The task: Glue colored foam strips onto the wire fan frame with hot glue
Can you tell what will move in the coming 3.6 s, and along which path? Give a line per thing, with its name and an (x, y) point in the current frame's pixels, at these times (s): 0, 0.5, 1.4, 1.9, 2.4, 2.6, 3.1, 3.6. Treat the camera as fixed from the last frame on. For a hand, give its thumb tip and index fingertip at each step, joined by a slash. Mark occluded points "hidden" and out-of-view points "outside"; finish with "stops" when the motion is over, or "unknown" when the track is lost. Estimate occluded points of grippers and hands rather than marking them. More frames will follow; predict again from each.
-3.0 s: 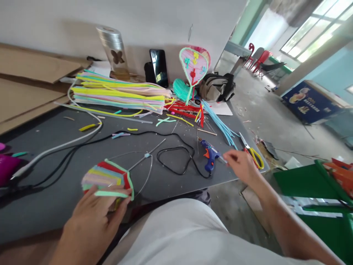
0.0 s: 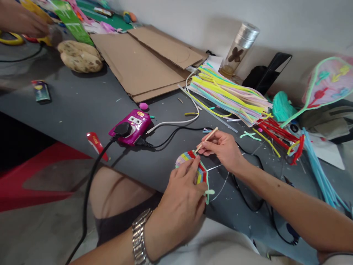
thin wooden stick: (206, 140) (205, 140) (194, 135) (194, 136) (193, 145) (203, 136) (198, 147) (224, 168)
right hand: (198, 142)/(203, 141) (197, 143)/(202, 142) (188, 138)/(195, 138) (190, 140)/(195, 140) (191, 146)/(197, 151) (196, 138)/(200, 141) (193, 149)/(197, 155) (216, 169)/(217, 173)

